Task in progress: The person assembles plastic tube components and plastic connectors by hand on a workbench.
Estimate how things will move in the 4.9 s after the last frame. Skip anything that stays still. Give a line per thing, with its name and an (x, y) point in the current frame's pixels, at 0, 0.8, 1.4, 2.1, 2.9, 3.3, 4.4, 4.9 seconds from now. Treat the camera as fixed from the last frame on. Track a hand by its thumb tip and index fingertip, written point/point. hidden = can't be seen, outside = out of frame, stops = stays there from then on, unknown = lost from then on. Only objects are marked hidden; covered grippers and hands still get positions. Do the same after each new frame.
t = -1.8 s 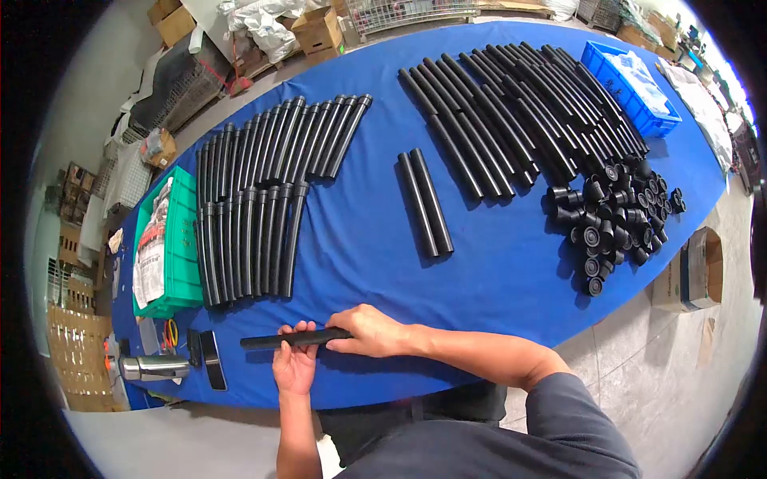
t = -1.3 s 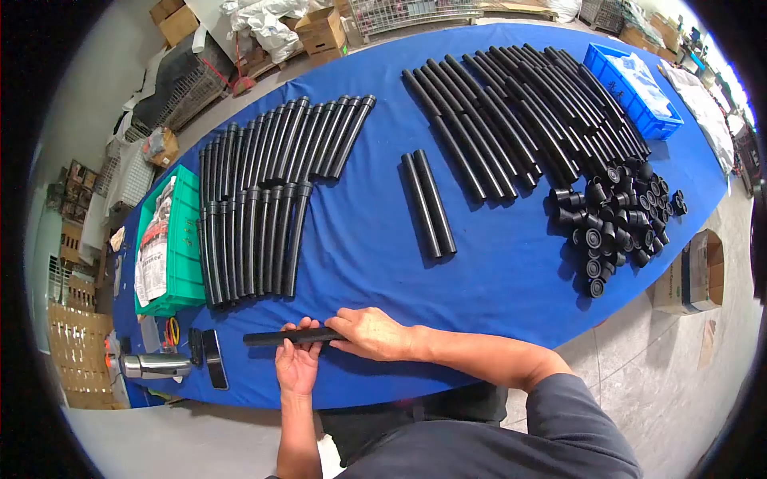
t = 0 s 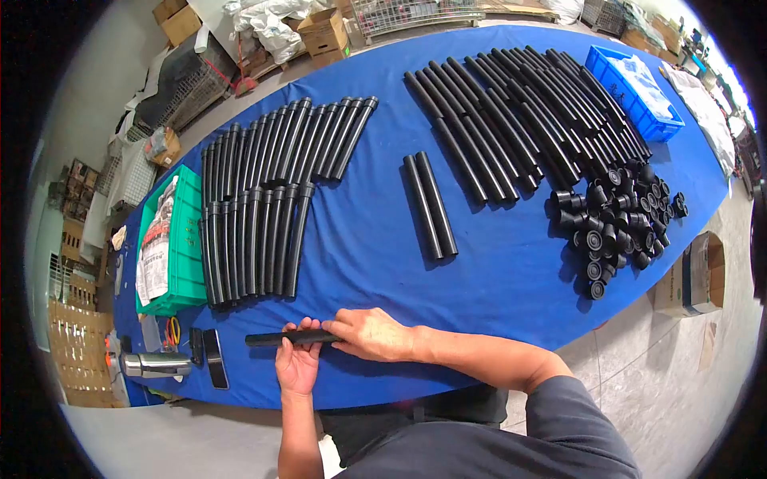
black plastic tube with end connector: (301, 336) (300, 337) (300, 337) (300, 337) (315, 337) (270, 252) (298, 240) (299, 240)
left hand: (283, 339)/(290, 324) (284, 342)/(289, 327) (284, 342)/(290, 328) (288, 343)/(289, 329) (324, 356)/(314, 330) (269, 272)/(258, 254) (330, 212)/(321, 194) (416, 210)/(399, 191)
right hand: (335, 346)/(330, 326) (340, 349)/(332, 329) (341, 348)/(335, 328) (331, 345)/(335, 334) (344, 331)/(341, 323) (338, 296)/(339, 262) (345, 311)/(344, 304) (350, 317)/(346, 308)

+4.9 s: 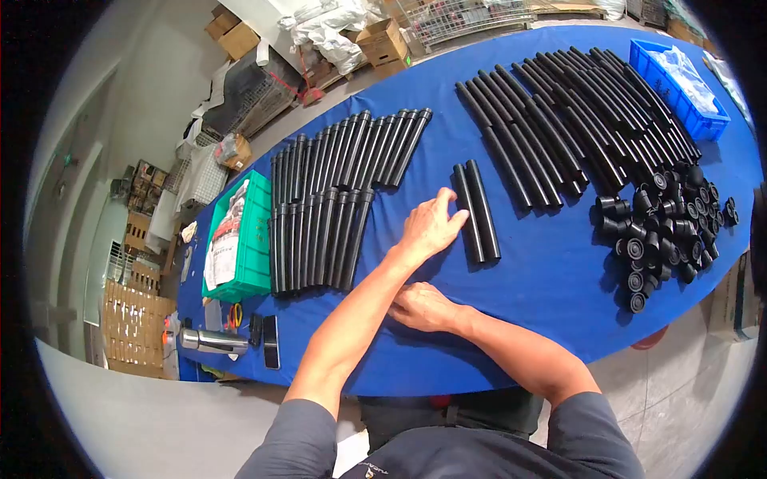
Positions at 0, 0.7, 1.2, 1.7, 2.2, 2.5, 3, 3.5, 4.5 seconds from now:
plain black plastic tube: (469, 213) (420, 229) (357, 325) (370, 317) (370, 317) (370, 317) (370, 317) (367, 317) (360, 317)
black round plastic connector: hidden hidden hidden hidden hidden hidden (576, 207) (413, 239) (407, 239)
left hand: (462, 216)/(448, 198) (426, 232)/(411, 203) (365, 327)/(355, 299) (532, 262)/(544, 229) (641, 259)/(643, 223) (638, 256)/(636, 229) (575, 231)/(572, 188) (412, 259)/(418, 229) (371, 293)/(372, 293)
right hand: (395, 311)/(394, 303) (392, 321)/(396, 315) (394, 329)/(405, 324) (393, 329)/(381, 315) (398, 325)/(410, 321) (399, 328)/(405, 322) (395, 328)/(400, 322) (395, 328)/(403, 322) (400, 289)/(405, 270)

